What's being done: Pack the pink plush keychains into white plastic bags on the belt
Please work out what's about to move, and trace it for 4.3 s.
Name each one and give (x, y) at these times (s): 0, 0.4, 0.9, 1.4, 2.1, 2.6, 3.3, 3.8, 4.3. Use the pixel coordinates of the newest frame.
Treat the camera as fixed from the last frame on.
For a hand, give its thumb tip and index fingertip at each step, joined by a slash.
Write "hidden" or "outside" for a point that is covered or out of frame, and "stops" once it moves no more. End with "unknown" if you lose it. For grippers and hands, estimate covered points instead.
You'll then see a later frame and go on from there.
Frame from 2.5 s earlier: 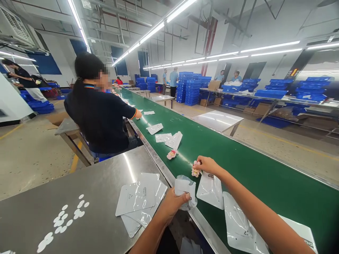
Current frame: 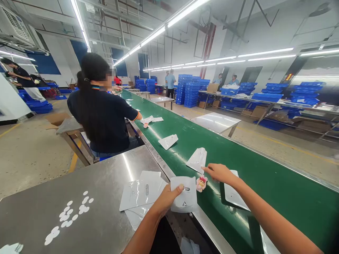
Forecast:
white plastic bag: (184, 194) (189, 197) (196, 200) (197, 175) (176, 155) hidden hidden hidden hidden
pink plush keychain: (146, 125) (146, 125) (146, 125) (146, 125) (146, 125) (146, 125) (146, 125) (146, 125) (163, 147)
white plastic bag: (157, 119) (157, 119) (157, 119) (157, 119) (157, 119) (162, 123) (150, 128) (158, 158) (149, 152)
right hand: (200, 169)/(205, 176) (206, 171)/(207, 176) (200, 198)/(201, 206) (200, 163)/(205, 168) (168, 137)/(170, 135) (162, 129)/(166, 129) (166, 152)/(162, 154) (158, 159)/(158, 163) (162, 143)/(164, 145)

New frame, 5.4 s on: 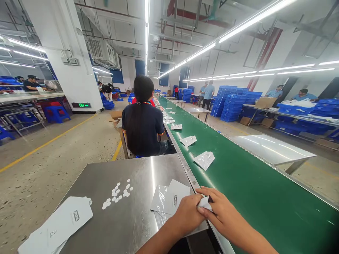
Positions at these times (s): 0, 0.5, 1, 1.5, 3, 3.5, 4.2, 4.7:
white plastic bag: (204, 204) (193, 193) (185, 184) (185, 184) hidden hidden hidden hidden
white plastic bag: (64, 222) (64, 222) (55, 224) outside outside outside outside outside
left hand: (211, 212)/(210, 206) (135, 198)/(135, 184) (74, 228)/(76, 214) outside outside outside outside/(113, 239) (83, 250)/outside

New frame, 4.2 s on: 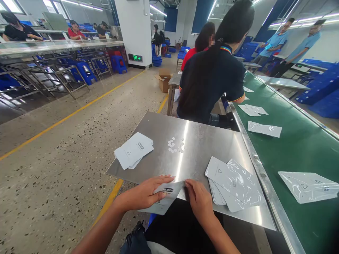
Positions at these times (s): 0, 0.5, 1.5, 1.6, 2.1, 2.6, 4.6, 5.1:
white plastic bag: (165, 197) (158, 182) (181, 196) (188, 203) (223, 235) (233, 237) hidden hidden
small white round disc: hidden (184, 158) (199, 176) (202, 189) hidden hidden hidden hidden
left hand: (166, 195)/(176, 181) (155, 177)/(157, 183) (183, 195)/(180, 200) (191, 205)/(190, 206) (209, 226)/(207, 219) (227, 236)/(224, 235) (177, 173)/(181, 157) (139, 159)/(140, 148)
right hand: (189, 186)/(184, 183) (184, 157)/(184, 160) (204, 177)/(202, 173) (209, 191)/(206, 190) (223, 216)/(221, 219) (230, 235)/(230, 241) (174, 186)/(172, 174) (180, 202)/(169, 194)

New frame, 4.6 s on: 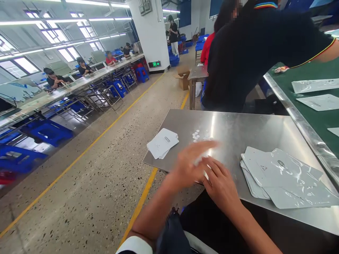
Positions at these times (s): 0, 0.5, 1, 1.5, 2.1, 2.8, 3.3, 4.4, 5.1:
white plastic bag: (163, 143) (163, 140) (221, 207) (239, 209) (252, 220) (278, 179) (280, 177) hidden hidden
bunch of white plastic bags: hidden hidden hidden hidden hidden outside outside outside (324, 184)
left hand: (204, 158)/(207, 143) (166, 150)/(167, 140) (219, 209)/(224, 206) (245, 217)/(243, 216) (258, 229)/(255, 221) (285, 170)/(275, 177) (282, 155)/(276, 141) outside/(337, 161) (276, 163)/(267, 150)
right hand: (202, 174)/(199, 162) (210, 190)/(198, 182) (245, 206)/(230, 198) (297, 217)/(286, 206) (294, 232)/(274, 220) outside outside outside outside

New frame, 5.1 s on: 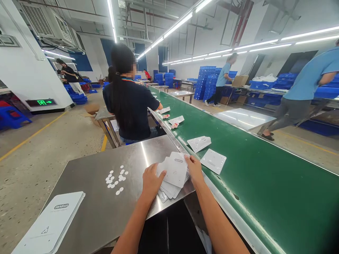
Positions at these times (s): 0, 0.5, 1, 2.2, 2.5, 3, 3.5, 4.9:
white plastic bag: (213, 161) (213, 161) (249, 168) (267, 213) (228, 205) (196, 183) (210, 184) (236, 175)
pink plush keychain: (174, 126) (174, 126) (174, 126) (174, 126) (174, 126) (194, 143) (217, 162) hidden
left hand: (163, 169)/(159, 162) (168, 170)/(166, 159) (191, 182)/(193, 167) (222, 214)/(226, 223) (215, 216)/(216, 216) (195, 183)/(196, 188) (216, 189)/(211, 185) unknown
right hand: (186, 155)/(184, 159) (201, 162)/(205, 155) (218, 173)/(217, 171) (224, 214)/(215, 201) (213, 203)/(211, 203) (195, 138)/(196, 144) (213, 160)/(215, 167) (174, 161)/(178, 159)

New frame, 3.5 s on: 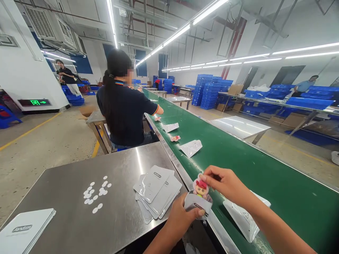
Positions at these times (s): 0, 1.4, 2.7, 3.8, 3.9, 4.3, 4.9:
white plastic bag: (198, 205) (229, 191) (229, 191) hidden hidden hidden hidden
pink plush keychain: (175, 138) (175, 138) (186, 156) hidden hidden hidden hidden
white plastic bag: hidden (149, 182) (163, 171) (205, 172) (207, 172) (212, 175) (212, 175)
pink plush keychain: (157, 119) (157, 119) (157, 119) (157, 119) (157, 119) (157, 119) (175, 140)
white plastic bag: hidden hidden (159, 197) (159, 197) (159, 197) (157, 192) (149, 167)
right hand: (203, 176)/(205, 183) (163, 172)/(168, 169) (188, 149)/(190, 153) unknown

